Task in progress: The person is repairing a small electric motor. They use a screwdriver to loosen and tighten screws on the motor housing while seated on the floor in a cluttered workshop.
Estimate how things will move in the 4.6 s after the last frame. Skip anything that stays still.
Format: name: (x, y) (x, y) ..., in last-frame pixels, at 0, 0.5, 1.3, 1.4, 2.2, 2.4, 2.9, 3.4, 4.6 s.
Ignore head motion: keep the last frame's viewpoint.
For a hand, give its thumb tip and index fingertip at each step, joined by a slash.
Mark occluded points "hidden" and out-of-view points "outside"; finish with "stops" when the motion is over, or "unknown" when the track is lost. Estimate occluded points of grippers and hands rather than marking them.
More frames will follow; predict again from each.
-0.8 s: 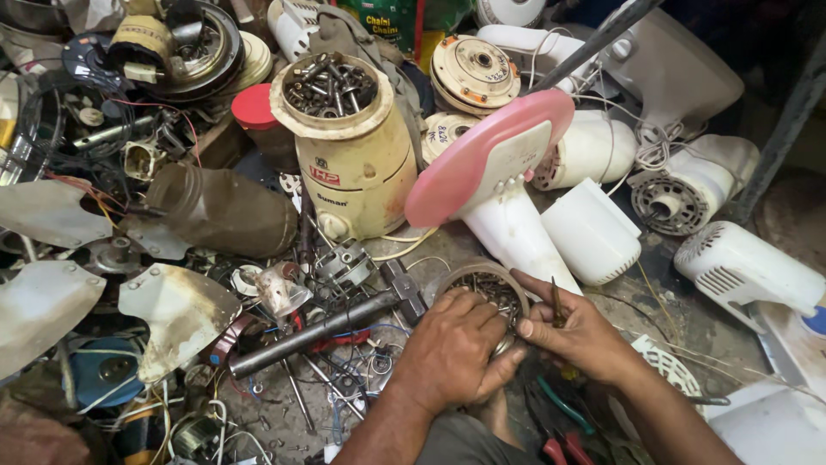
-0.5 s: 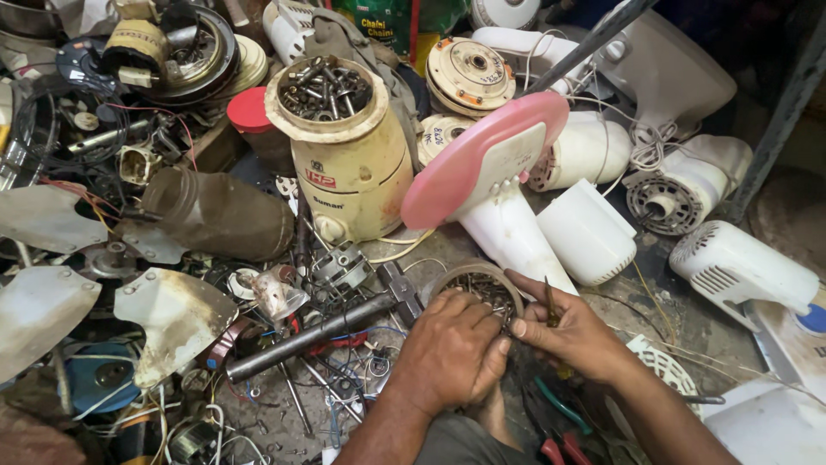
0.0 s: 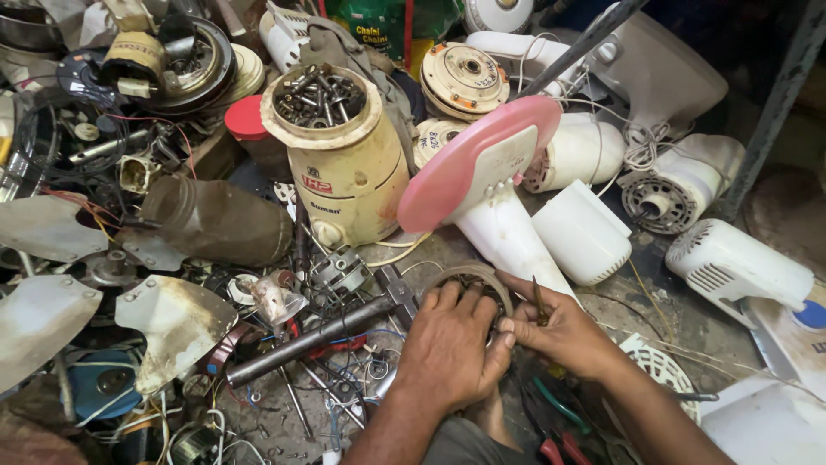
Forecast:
small round jar of screws: (466, 302) (464, 301) (469, 304) (469, 306) (469, 308) (470, 308) (474, 307) (473, 311) (493, 311)
yellow-handled needle-nose pliers: (541, 310) (542, 311) (545, 307) (545, 307) (544, 309) (546, 308) (548, 323) (533, 432) hidden
left hand: (510, 341)/(488, 317) (518, 345)/(485, 312) (497, 366)/(477, 322) (501, 367)/(478, 312) (508, 363)/(487, 331) (507, 363)/(488, 324) (506, 361)/(496, 318) (504, 361)/(494, 320) (506, 376)/(493, 325)
right hand: (505, 328)/(500, 277) (508, 329)/(499, 281) (510, 325)/(504, 280) (508, 325)/(502, 280) (507, 323)/(502, 281) (508, 324)/(504, 282) (511, 329)/(512, 293) (544, 443)/(531, 398) (524, 358)/(534, 319)

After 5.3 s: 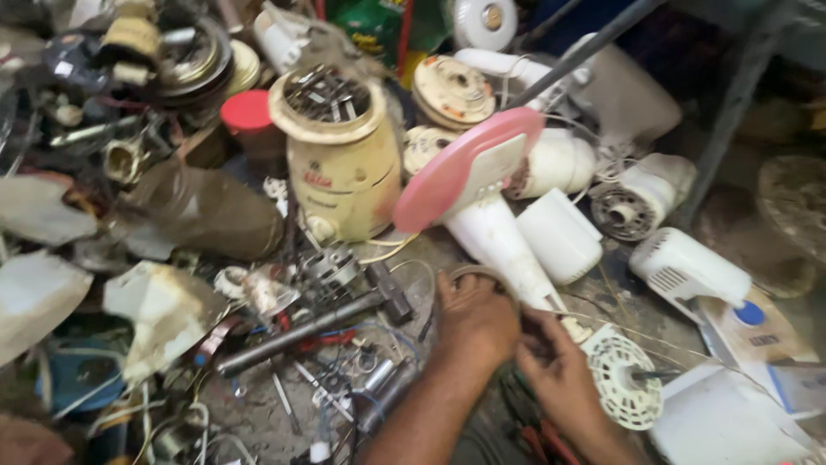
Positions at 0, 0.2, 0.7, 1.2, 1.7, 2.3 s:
small round jar of screws: (480, 305) (468, 297) (461, 301) (459, 297) (474, 303) (491, 307)
left hand: (514, 326)/(497, 301) (497, 324)/(493, 300) (483, 330)/(481, 298) (488, 337)/(494, 299) (495, 307)/(492, 295) (469, 267)/(471, 264)
right hand: (513, 346)/(518, 310) (503, 344)/(509, 307) (491, 340)/(500, 301) (479, 353)/(498, 302) (480, 353)/(512, 282) (479, 356)/(521, 276)

